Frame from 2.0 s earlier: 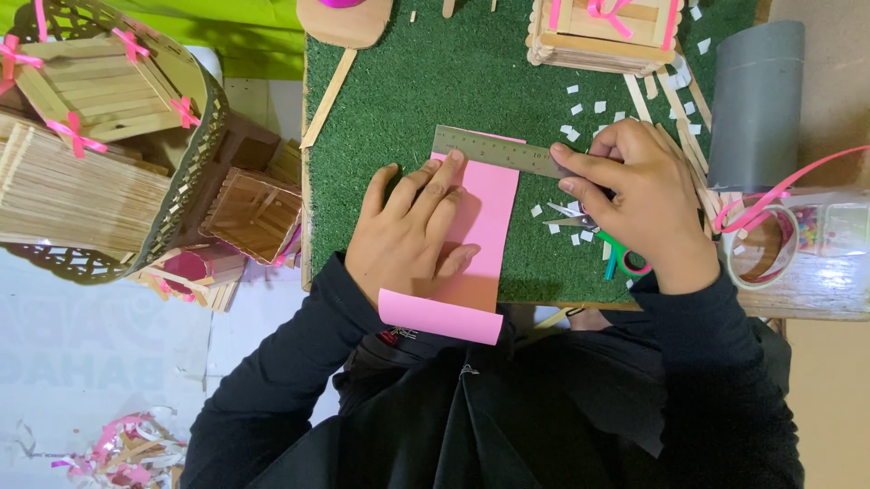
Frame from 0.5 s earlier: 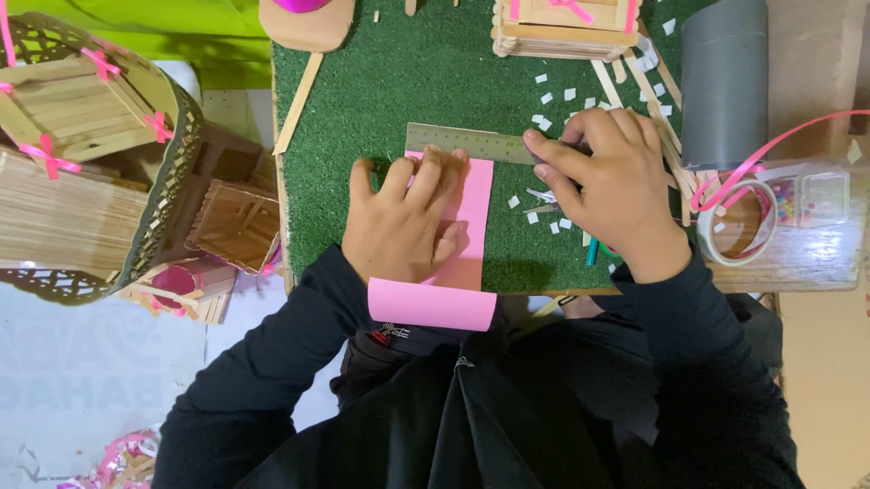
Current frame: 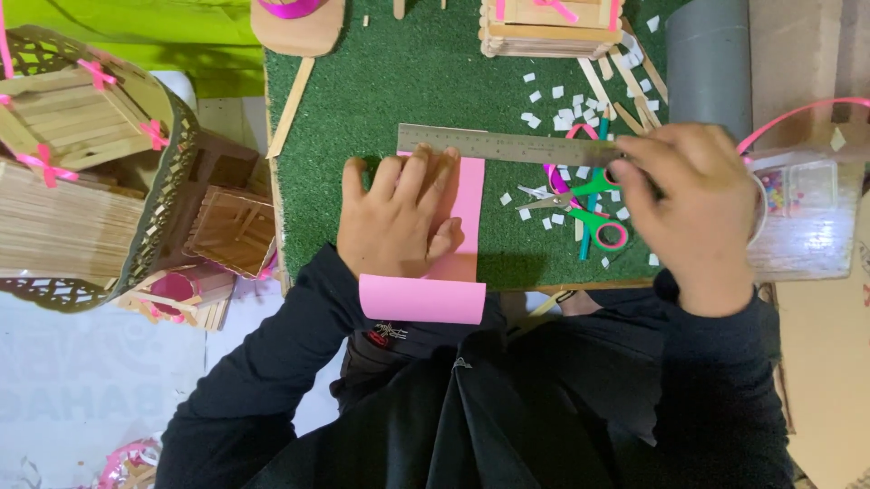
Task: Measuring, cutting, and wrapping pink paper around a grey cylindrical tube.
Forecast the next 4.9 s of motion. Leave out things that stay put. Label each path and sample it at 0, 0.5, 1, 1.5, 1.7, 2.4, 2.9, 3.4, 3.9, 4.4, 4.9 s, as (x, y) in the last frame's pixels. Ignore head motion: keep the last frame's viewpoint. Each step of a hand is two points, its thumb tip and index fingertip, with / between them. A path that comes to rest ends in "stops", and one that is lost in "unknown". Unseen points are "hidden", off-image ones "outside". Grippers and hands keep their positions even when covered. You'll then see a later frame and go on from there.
teal pencil: (594, 190) (594, 190) (598, 187) (671, 228) (719, 225) (610, 226) (545, 180) (573, 142) (612, 131) (596, 146) (583, 138)
right hand: (622, 158)/(624, 144) (616, 224)/(610, 207) (592, 200)/(616, 195) (673, 235)/(671, 167) (742, 246)/(747, 190) (588, 219)/(602, 184) (540, 161)/(533, 145) (529, 171)/(551, 100) (573, 159)/(592, 116) (529, 155)/(522, 132) (509, 165)/(514, 157)

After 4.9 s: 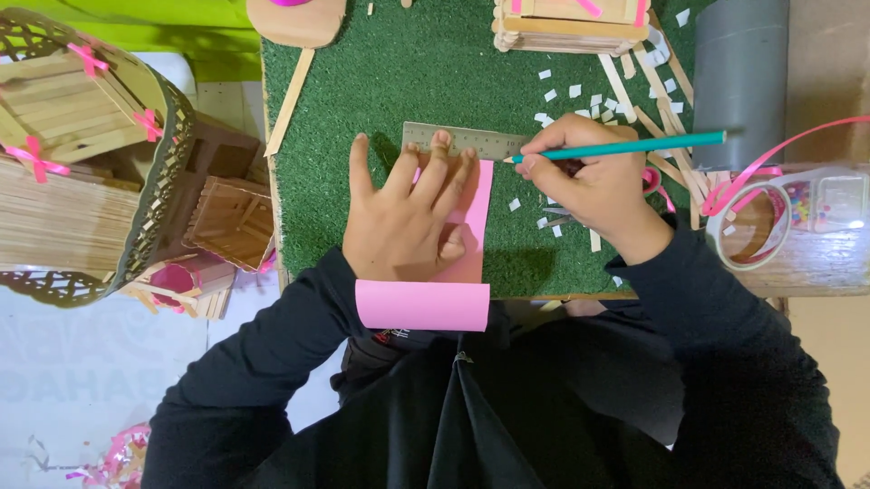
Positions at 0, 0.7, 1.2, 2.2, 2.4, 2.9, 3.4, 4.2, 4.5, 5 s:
teal pencil: (614, 148) (604, 151) (602, 151) (591, 175) (589, 177) (587, 181) (603, 179) (584, 180) stops
left hand: (466, 222)/(467, 144) (486, 243)/(461, 148) stops
right hand: (524, 164)/(530, 156) (517, 162)/(520, 153) (518, 153)/(517, 142) (516, 174)/(516, 161) (514, 174)/(514, 161) (512, 174)/(512, 164) (523, 167)/(524, 160) (539, 145)/(521, 133) (539, 148)/(519, 135) (533, 151)/(517, 136)

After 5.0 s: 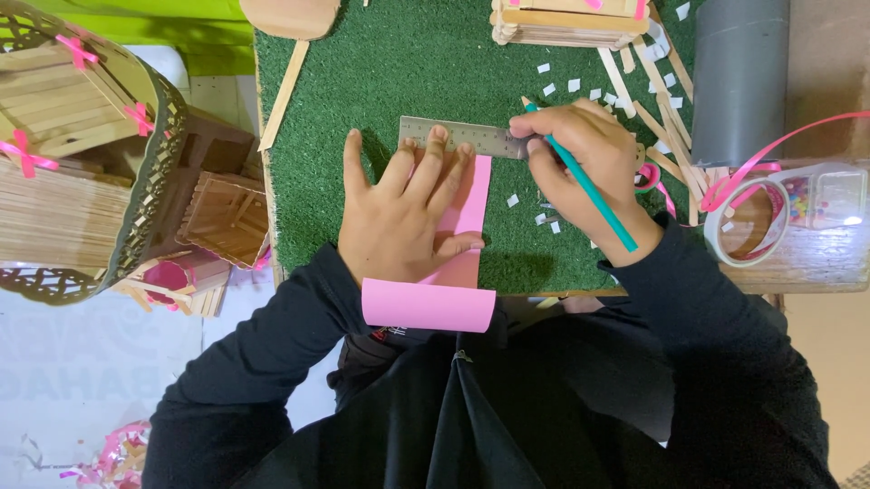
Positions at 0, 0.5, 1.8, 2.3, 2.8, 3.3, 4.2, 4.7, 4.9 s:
pink paper sheet: (440, 232) (440, 232) (440, 232) (440, 232) (451, 222) (451, 177) (452, 152) (448, 137) (447, 135)
metal ruler: (517, 144) (520, 141) (527, 142) (522, 139) (545, 115) (548, 253) (517, 298) (526, 246) (534, 230)
teal pencil: (579, 174) (562, 170) (596, 148) (585, 159) (575, 149) (613, 281) (543, 314) (549, 266) (550, 249)
left hand: (489, 237)/(460, 142) (489, 236)/(464, 137) (494, 237)/(458, 144) (491, 231)/(453, 142) (493, 247)/(460, 139) (473, 192)/(449, 93) (427, 176)/(431, 125) (419, 182)/(412, 134) (401, 188)/(421, 140)
right hand: (534, 145)/(518, 129) (520, 159)/(511, 118) (539, 156)/(539, 103) (533, 157)/(532, 114) (559, 131)/(554, 81) (512, 297)/(506, 226) (522, 306)/(488, 272) (512, 255)/(492, 227) (519, 237)/(495, 215)

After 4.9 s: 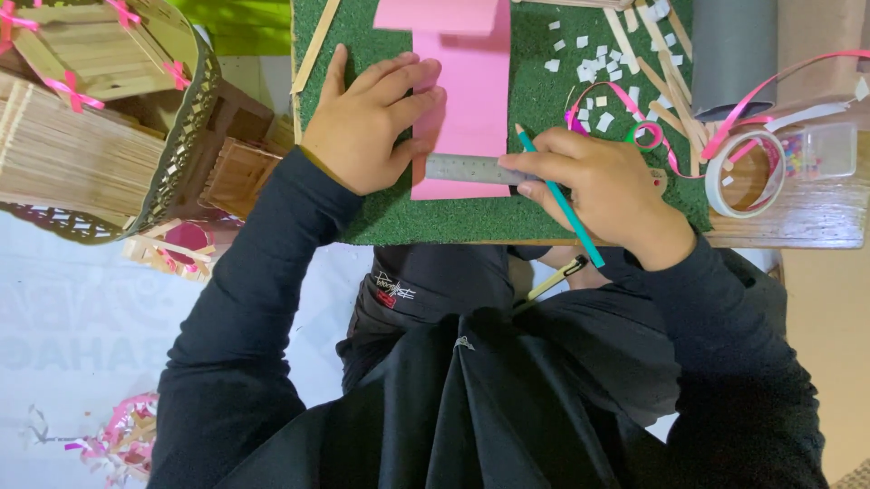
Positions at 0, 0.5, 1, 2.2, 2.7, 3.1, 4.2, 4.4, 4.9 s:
pink paper sheet: (462, 84) (467, 89) (469, 96) (469, 96) (469, 96) (469, 96) (478, 116) stops
metal ruler: (544, 174) (534, 189) (531, 190) (525, 198) stops
teal pencil: (559, 194) (552, 212) (548, 218) (535, 230) (535, 234) (534, 234) (569, 218) (575, 216) (617, 186)
left hand: (416, 142)/(437, 92) (416, 167)/(441, 81) (412, 175)/(442, 78) (400, 191)/(439, 82) (398, 191)/(439, 82) (417, 188)/(439, 80) (429, 189)/(483, 181) (438, 191)/(474, 189) (431, 192)/(475, 190)
right hand: (528, 184)/(506, 161) (522, 197)/(497, 181) (519, 199)/(495, 183) (520, 209)/(492, 186) (522, 212)/(495, 187) (519, 209)/(495, 187) (520, 217)/(526, 174) (529, 203)/(528, 175) (534, 189)/(537, 178)

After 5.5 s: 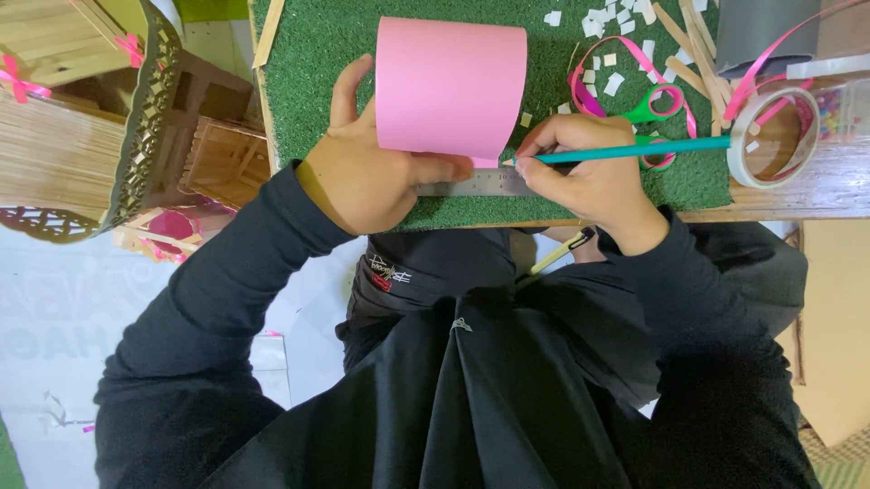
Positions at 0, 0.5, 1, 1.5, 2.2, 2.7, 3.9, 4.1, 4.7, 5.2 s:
pink paper sheet: (451, 92) (451, 92) (451, 92) (451, 92) (451, 92) (451, 92) (451, 92) (451, 92) (451, 92) (448, 74)
teal pencil: (617, 152) (612, 152) (609, 152) (607, 154) (608, 154) (606, 154) (604, 157) (605, 157) (573, 217) (574, 231)
left hand: (418, 171)/(459, 163) (403, 173)/(457, 167) (397, 173)/(457, 169) (399, 175)/(458, 166) (398, 173)/(457, 167) (396, 174)/(456, 167) (397, 172)/(456, 167) (394, 171)/(455, 167) (413, 176)/(452, 174) (429, 143)/(431, 80)
right hand: (523, 165)/(529, 157) (518, 166)/(523, 157) (517, 165)/(523, 158) (516, 168)/(523, 160) (515, 168)/(521, 160) (516, 168)/(521, 160) (512, 168)/(521, 162) (513, 167)/(519, 161) (523, 179)/(524, 149) (547, 199)/(541, 164)

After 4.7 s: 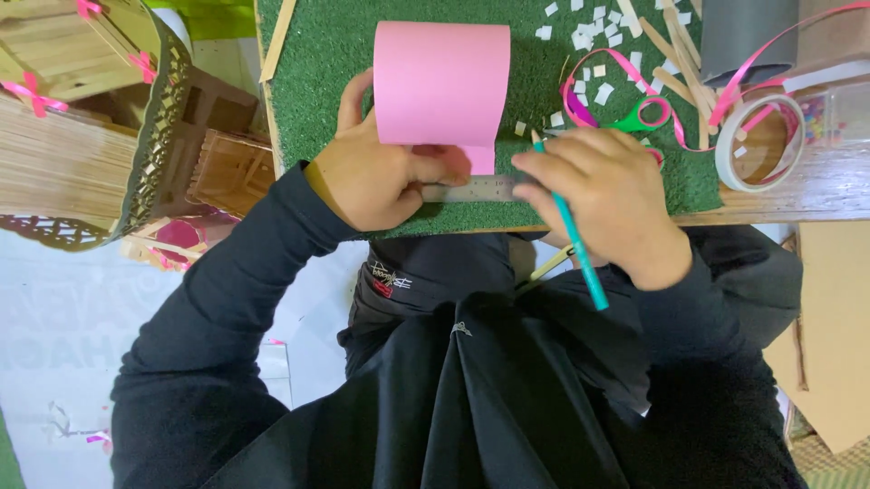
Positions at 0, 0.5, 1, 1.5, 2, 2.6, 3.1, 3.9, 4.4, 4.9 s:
pink paper sheet: (443, 95) (445, 83) (446, 68) (449, 42) (444, 65) (449, 83) stops
metal ruler: (517, 187) (528, 190) (519, 191) (528, 179) (510, 173) (530, 155) (468, 149) (473, 124) stops
teal pencil: (570, 221) (571, 236) (570, 233) (561, 234) (530, 259) (569, 249) (462, 265) (488, 307) stops
left hand: (414, 183)/(452, 181) (429, 151)/(430, 90) (446, 105)/(455, 19) (459, 62)/(459, 24) (486, 159)/(459, 20) (482, 142)/(460, 34) (470, 122)/(480, 55) (477, 118)/(483, 34) stops
right hand: (521, 185)/(521, 155) (545, 204)/(537, 170) (544, 209)/(539, 169) (539, 213)/(544, 169) (518, 246)/(517, 185) (531, 227)/(549, 166) (452, 235)/(446, 202) (457, 273)/(460, 246) (461, 271)/(462, 244) (464, 269)/(465, 247)

